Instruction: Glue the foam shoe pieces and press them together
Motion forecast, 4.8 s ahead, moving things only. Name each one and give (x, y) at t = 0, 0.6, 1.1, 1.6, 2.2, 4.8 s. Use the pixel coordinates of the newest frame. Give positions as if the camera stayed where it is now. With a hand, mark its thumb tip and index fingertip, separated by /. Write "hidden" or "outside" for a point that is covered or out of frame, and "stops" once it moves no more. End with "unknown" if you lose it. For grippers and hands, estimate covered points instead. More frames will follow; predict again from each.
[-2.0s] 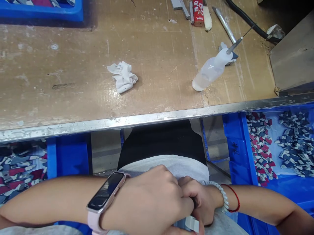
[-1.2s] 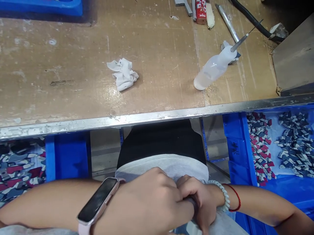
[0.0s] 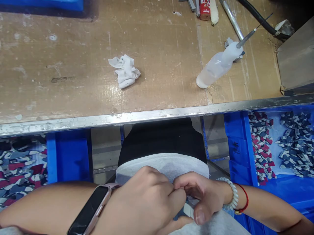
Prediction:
blue-grey and white foam shoe piece: (185, 211) (183, 183) (180, 180) (184, 179) (189, 187) outside
left hand: (196, 224)/(169, 214) (184, 190)/(165, 191) (195, 195)/(166, 182) (215, 231)/(196, 163) (195, 203)/(198, 180) outside
right hand: outside/(174, 204) outside/(173, 185) (195, 196)/(173, 178) (194, 151)/(177, 177) (193, 221)/(187, 187) unknown

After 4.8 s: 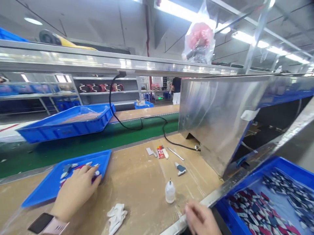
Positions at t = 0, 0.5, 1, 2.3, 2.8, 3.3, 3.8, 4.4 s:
blue-grey and white foam shoe piece: (181, 169) (192, 172) outside outside outside outside outside outside
left hand: (101, 172)/(99, 171) (125, 206)/(124, 203) unknown

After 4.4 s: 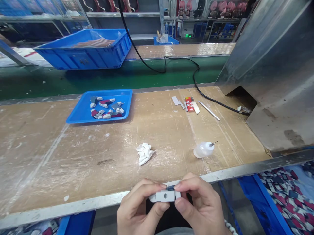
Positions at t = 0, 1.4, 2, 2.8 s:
blue-grey and white foam shoe piece: (165, 195) (171, 212) (163, 187) (164, 186)
translucent glue bottle with needle tip: (204, 150) (204, 150) (204, 150) (211, 158)
left hand: (166, 200)/(165, 193) (160, 212)/(163, 212) (159, 203)/(164, 173) (159, 199)/(167, 173)
right hand: (172, 205)/(174, 195) (180, 212)/(179, 204) (197, 180)/(195, 178) (210, 163)/(213, 152)

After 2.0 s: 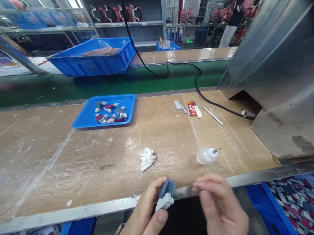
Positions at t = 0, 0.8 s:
translucent glue bottle with needle tip: (207, 156) (215, 164)
right hand: (201, 188)/(199, 186) (215, 170)/(217, 158)

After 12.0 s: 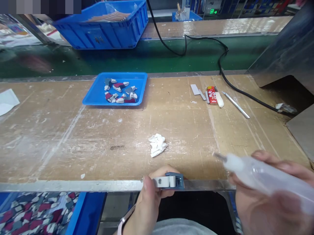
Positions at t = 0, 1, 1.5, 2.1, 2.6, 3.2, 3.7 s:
blue-grey and white foam shoe piece: (167, 182) (152, 205) (189, 231) outside outside outside (195, 215)
translucent glue bottle with needle tip: (270, 180) (222, 149) stops
left hand: (146, 174)/(179, 190) (121, 214)/(174, 210) outside/(177, 215) outside outside outside outside/(186, 198)
right hand: (273, 190)/(277, 177) (226, 160)/(247, 142) outside/(190, 221) outside outside/(188, 220) (201, 232)/(181, 220) outside/(201, 198)

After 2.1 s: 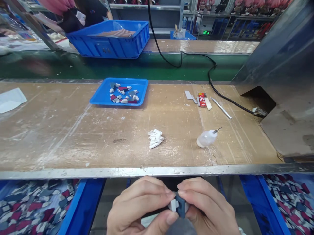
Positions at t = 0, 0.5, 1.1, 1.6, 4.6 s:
blue-grey and white foam shoe piece: (179, 205) (181, 193) (180, 202) (183, 183) (179, 152)
translucent glue bottle with needle tip: (207, 138) (207, 138) (207, 138) (207, 138) (210, 144)
left hand: (175, 214)/(177, 204) (178, 230)/(171, 194) (183, 211)/(179, 205) (177, 197)/(177, 170) (175, 159)/(178, 161)
right hand: (184, 209)/(177, 198) (180, 205)/(178, 187) (187, 193)/(173, 195) (189, 195)/(189, 175) (207, 148)/(206, 144)

